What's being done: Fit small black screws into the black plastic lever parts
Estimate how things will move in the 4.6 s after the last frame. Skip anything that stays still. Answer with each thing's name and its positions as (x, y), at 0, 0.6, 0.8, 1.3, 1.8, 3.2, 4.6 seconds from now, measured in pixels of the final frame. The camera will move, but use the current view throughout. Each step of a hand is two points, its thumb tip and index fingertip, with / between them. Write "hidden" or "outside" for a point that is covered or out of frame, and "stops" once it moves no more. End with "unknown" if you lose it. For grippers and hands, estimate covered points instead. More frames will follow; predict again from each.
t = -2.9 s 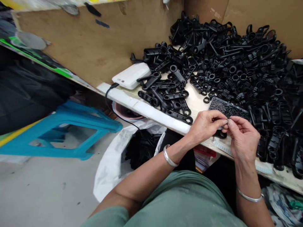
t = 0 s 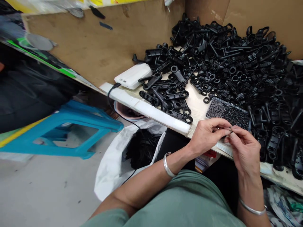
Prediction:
black plastic lever: hidden hidden (218, 133) (220, 137) (220, 137) (220, 139) (223, 139)
small black screw: (231, 129) (232, 130) (237, 133) (229, 139) hidden hidden hidden
left hand: (230, 132)/(232, 128) (230, 132)/(233, 129) (222, 132)/(227, 127) (214, 139)/(219, 138) (215, 140)/(219, 138) (213, 138)/(220, 138) (224, 145)/(226, 142)
right hand: (230, 134)/(233, 130) (233, 134)/(233, 132) (237, 135)/(237, 134) (231, 140)/(229, 142) (225, 141)/(223, 141) (227, 142)/(225, 145) (225, 140)/(229, 131)

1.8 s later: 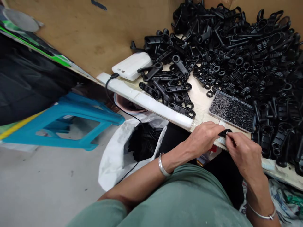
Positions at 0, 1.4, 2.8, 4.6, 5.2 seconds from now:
black plastic lever: (224, 132) (223, 135) (227, 135) (256, 139) hidden
black plastic lever: (182, 110) (182, 110) (182, 110) (191, 112) (217, 127)
left hand: (218, 135)/(222, 133) (216, 133)/(223, 134) (228, 140)/(231, 137) (194, 115)/(190, 115) (217, 126)/(215, 127)
right hand: (229, 137)/(226, 136) (231, 137)/(228, 140) (229, 136)/(233, 127) unknown

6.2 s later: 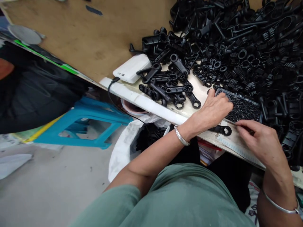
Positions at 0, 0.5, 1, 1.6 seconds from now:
left hand: (224, 105)/(224, 112) (219, 131)/(215, 131) stops
right hand: (240, 127)/(234, 125) (228, 132)/(225, 134) (229, 135)/(228, 141) (238, 136)/(234, 137)

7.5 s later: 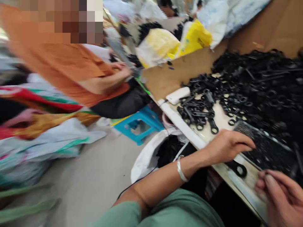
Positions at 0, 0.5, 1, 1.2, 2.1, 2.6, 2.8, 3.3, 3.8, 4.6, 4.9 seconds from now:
small black screw: hidden (256, 165) (254, 172) (255, 175) (250, 178) (248, 178) (249, 178) (251, 183) (253, 188) (244, 173) hidden
left hand: (253, 150)/(257, 152) (247, 163)/(250, 164) (246, 171)/(246, 164) (245, 172)/(246, 166) (249, 181)/(247, 174) (246, 179)/(248, 178) (245, 178)/(249, 179) (242, 178)/(250, 189) (225, 169)/(231, 170) (230, 168)/(233, 172) (230, 168)/(234, 172)

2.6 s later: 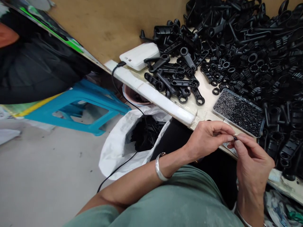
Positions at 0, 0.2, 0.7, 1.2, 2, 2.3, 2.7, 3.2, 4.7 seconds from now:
black plastic lever: (226, 132) (226, 132) (226, 132) (223, 132) (224, 134) (224, 134) (225, 135) (223, 134) (232, 139)
small black screw: (235, 137) (235, 137) (235, 141) (234, 144) (229, 135) hidden hidden hidden hidden
left hand: (234, 139)/(235, 137) (233, 138)/(236, 138) (230, 139)/(235, 145) (216, 135)/(221, 135) (218, 133)/(220, 136) (218, 133)/(220, 136) (218, 134)/(221, 136) (217, 134)/(219, 140) (226, 146)/(231, 149)
right hand: (233, 141)/(236, 138) (234, 141)/(236, 139) (233, 143)/(232, 141) (233, 146)/(234, 145) (230, 140)/(229, 141) (227, 139)/(226, 142) (228, 138)/(228, 140) (229, 137)/(229, 146) (236, 139)/(242, 132)

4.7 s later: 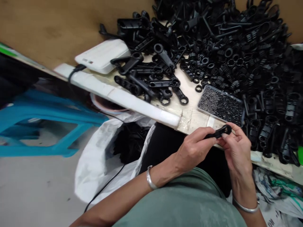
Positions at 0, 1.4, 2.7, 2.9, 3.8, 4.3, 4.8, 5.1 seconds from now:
black plastic lever: (218, 133) (276, 139) hidden hidden hidden hidden hidden hidden
black plastic lever: (180, 95) (179, 95) (198, 124) (201, 124) (211, 127) stops
left hand: (213, 141)/(218, 142) (181, 95)/(185, 101) (196, 114)/(201, 112) (196, 115)/(202, 114) (201, 122)/(206, 127) (207, 105)/(209, 112) (220, 104)/(220, 108) (219, 105)/(218, 110)
right hand: (222, 132)/(227, 124) (280, 141)/(278, 134) (199, 133)/(205, 120) (203, 131)/(204, 119) (222, 110)/(220, 108) stops

